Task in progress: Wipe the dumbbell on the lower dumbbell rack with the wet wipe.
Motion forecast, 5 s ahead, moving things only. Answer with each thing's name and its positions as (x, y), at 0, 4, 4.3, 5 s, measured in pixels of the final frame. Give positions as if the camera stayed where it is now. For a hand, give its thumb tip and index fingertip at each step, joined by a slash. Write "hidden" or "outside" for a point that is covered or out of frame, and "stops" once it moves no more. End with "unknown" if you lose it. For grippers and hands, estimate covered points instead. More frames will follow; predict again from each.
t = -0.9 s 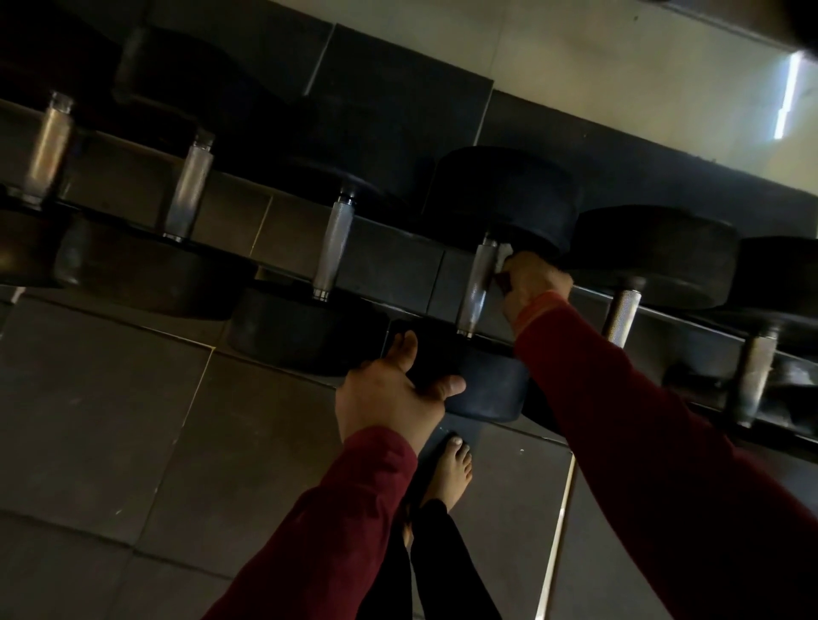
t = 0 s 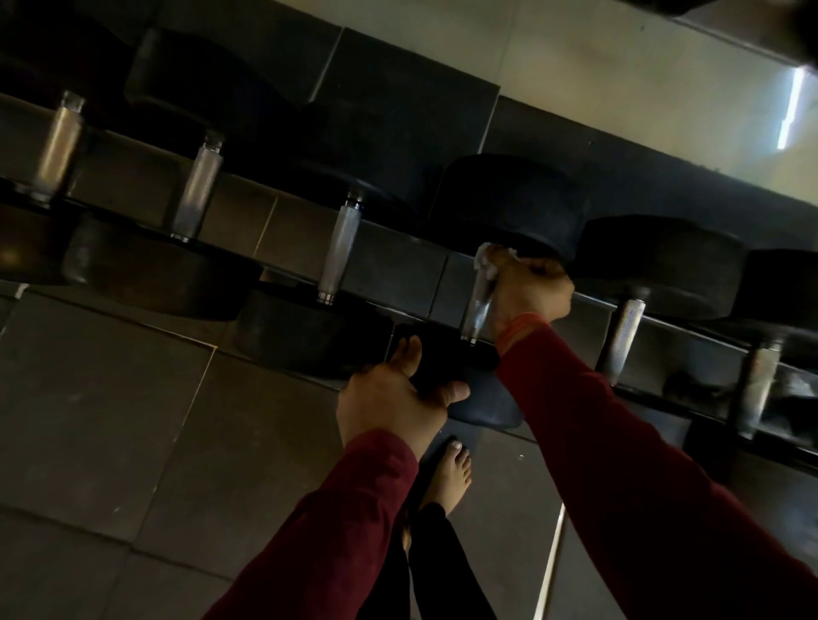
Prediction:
white wet wipe: (486, 260) hidden hidden (619, 361)
left hand: (465, 377)/(417, 331) (624, 429)/(564, 389) (625, 429)/(563, 387) (625, 427)/(557, 380)

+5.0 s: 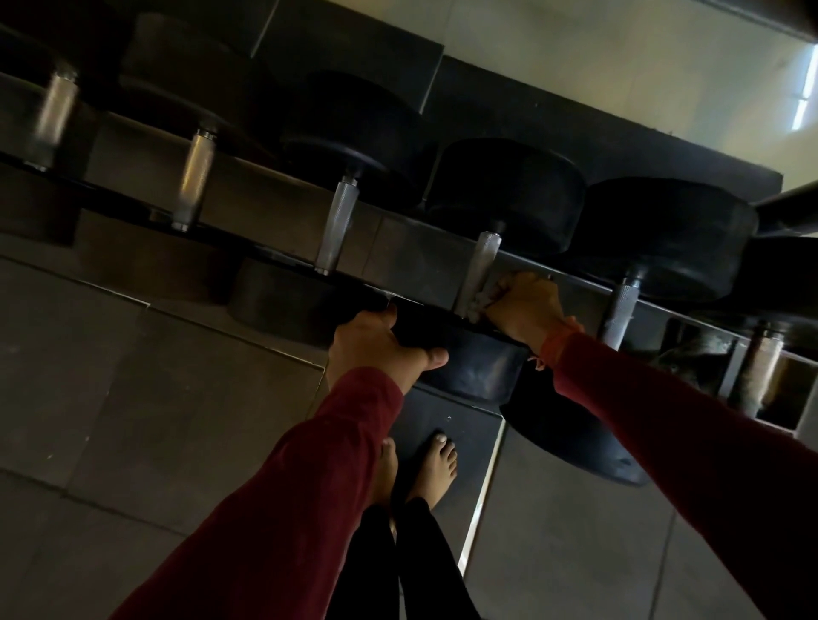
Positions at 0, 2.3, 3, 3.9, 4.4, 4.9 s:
white wet wipe: (483, 299) (498, 247) (483, 245) (477, 259) (551, 295) (637, 336)
left hand: (447, 349)/(398, 309) (445, 348)/(402, 308) (446, 349)/(407, 318) (446, 351)/(411, 327) (444, 349)/(403, 320) (598, 407)/(562, 366)
right hand: (489, 301)/(492, 304) (502, 238)/(504, 257) (493, 233)/(496, 239) (474, 253)/(484, 255) (453, 286)/(456, 283) (631, 339)/(621, 322)

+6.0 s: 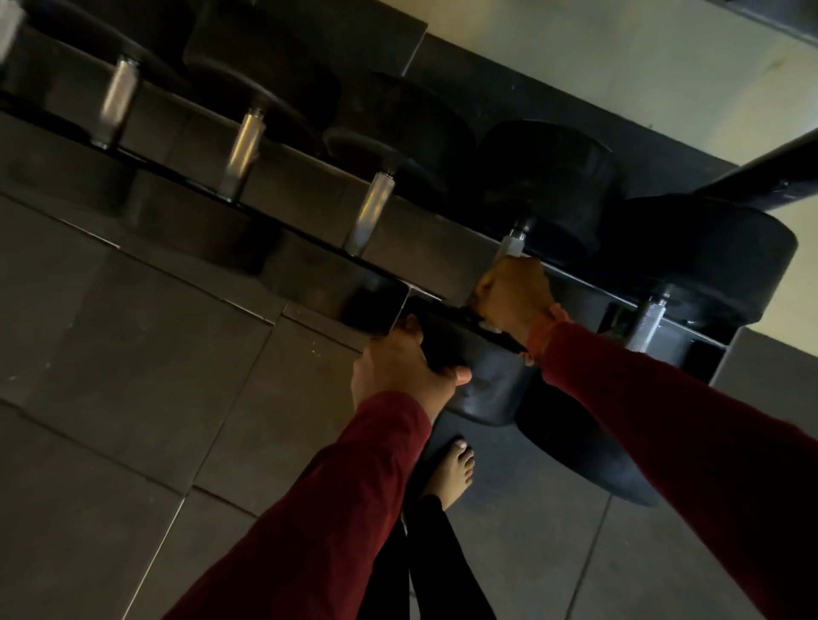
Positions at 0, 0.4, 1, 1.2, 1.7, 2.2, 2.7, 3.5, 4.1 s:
white wet wipe: hidden hidden hidden (459, 298) (488, 310) (503, 310) (497, 293) (526, 246) (517, 242)
left hand: (473, 367)/(427, 339) (469, 366)/(427, 340) (472, 367)/(426, 336) (471, 366)/(425, 334) (468, 364)/(421, 325) (470, 367)/(424, 337) (469, 365)/(422, 326) (468, 363)/(416, 315) (467, 363)/(412, 311)
right hand: (483, 292)/(487, 293) (498, 309)/(494, 316) (481, 307)/(467, 310) (472, 302)/(465, 309) (487, 322)/(499, 321) (508, 318)/(505, 319) (499, 284)/(503, 281) (531, 243)/(530, 251) (528, 236)/(529, 251)

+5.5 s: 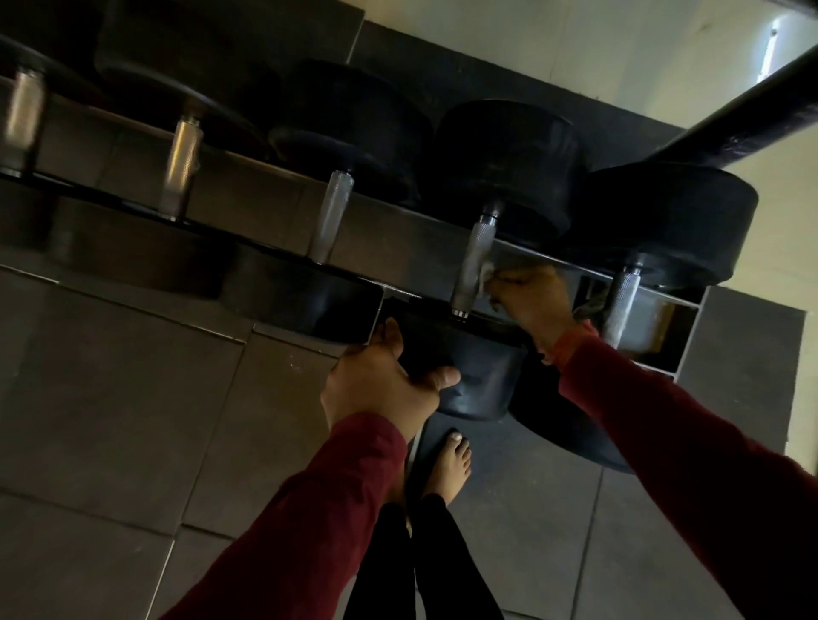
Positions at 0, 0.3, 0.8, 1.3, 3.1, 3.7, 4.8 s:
white wet wipe: (486, 277) (483, 270) (460, 263) (495, 295) (612, 357) (629, 360) (624, 337)
left hand: (454, 365)/(394, 318) (454, 364)/(393, 316) (455, 367)/(397, 319) (461, 368)/(418, 311) (632, 417)/(577, 391) (632, 417)/(573, 386) (634, 415)/(582, 398)
right hand: (487, 281)/(483, 295) (488, 263)/(494, 276) (465, 253)/(462, 267) (507, 289)/(500, 275) (616, 344)/(603, 356) (634, 358)/(634, 363) (617, 347)/(624, 350)

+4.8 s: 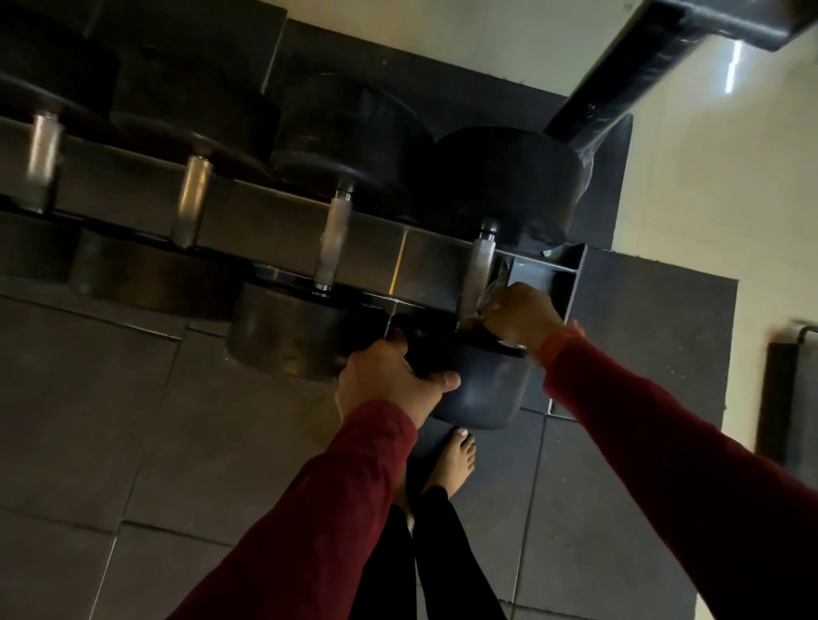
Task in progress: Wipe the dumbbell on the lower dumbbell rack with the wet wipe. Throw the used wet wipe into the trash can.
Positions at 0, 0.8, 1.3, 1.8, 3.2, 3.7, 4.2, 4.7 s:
white wet wipe: (486, 302) (493, 246) (497, 244) (493, 245) (470, 280) (475, 261) (29, 164) hidden
left hand: (458, 370)/(416, 357) (461, 372)/(415, 352) (460, 373)/(415, 354) (458, 370)/(414, 343) (459, 371)/(416, 350) (456, 377)/(413, 346) outside unknown
right hand: (475, 311)/(490, 315) (489, 240)/(490, 246) (496, 224)/(500, 258) (499, 236)/(507, 249) (474, 271)/(474, 272) (465, 295)/(471, 292) (91, 189)/(13, 107) unknown

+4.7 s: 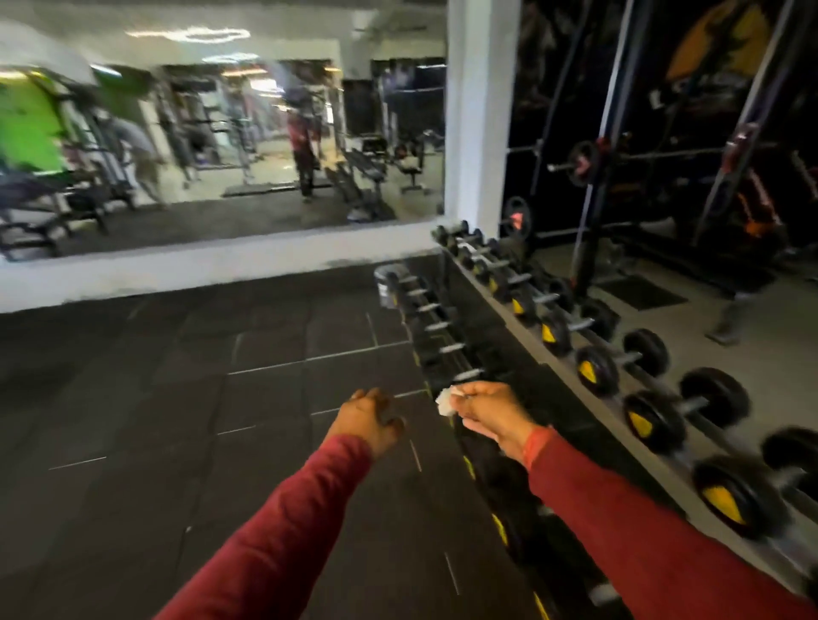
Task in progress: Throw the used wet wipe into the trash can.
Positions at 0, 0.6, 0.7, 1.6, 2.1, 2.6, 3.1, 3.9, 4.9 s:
white wet wipe: (447, 401) (336, 292) (338, 281) (353, 210) (370, 208) (376, 207) (378, 213) (382, 221) hidden
left hand: (399, 424)/(388, 402) (303, 303)/(297, 294) (307, 290)/(302, 282) (335, 210)/(332, 210) (352, 205)/(351, 205) (363, 209)/(364, 210) (366, 212)/(367, 215) (373, 220)/(374, 223) (385, 231)/(386, 234)
right hand: (446, 403)/(442, 401) (333, 287)/(336, 288) (336, 276)/(339, 277) (352, 208)/(352, 209) (369, 205)/(371, 208) (375, 209)/(375, 207) (378, 212)/(379, 212) (382, 221)/(382, 221) (396, 239)/(396, 238)

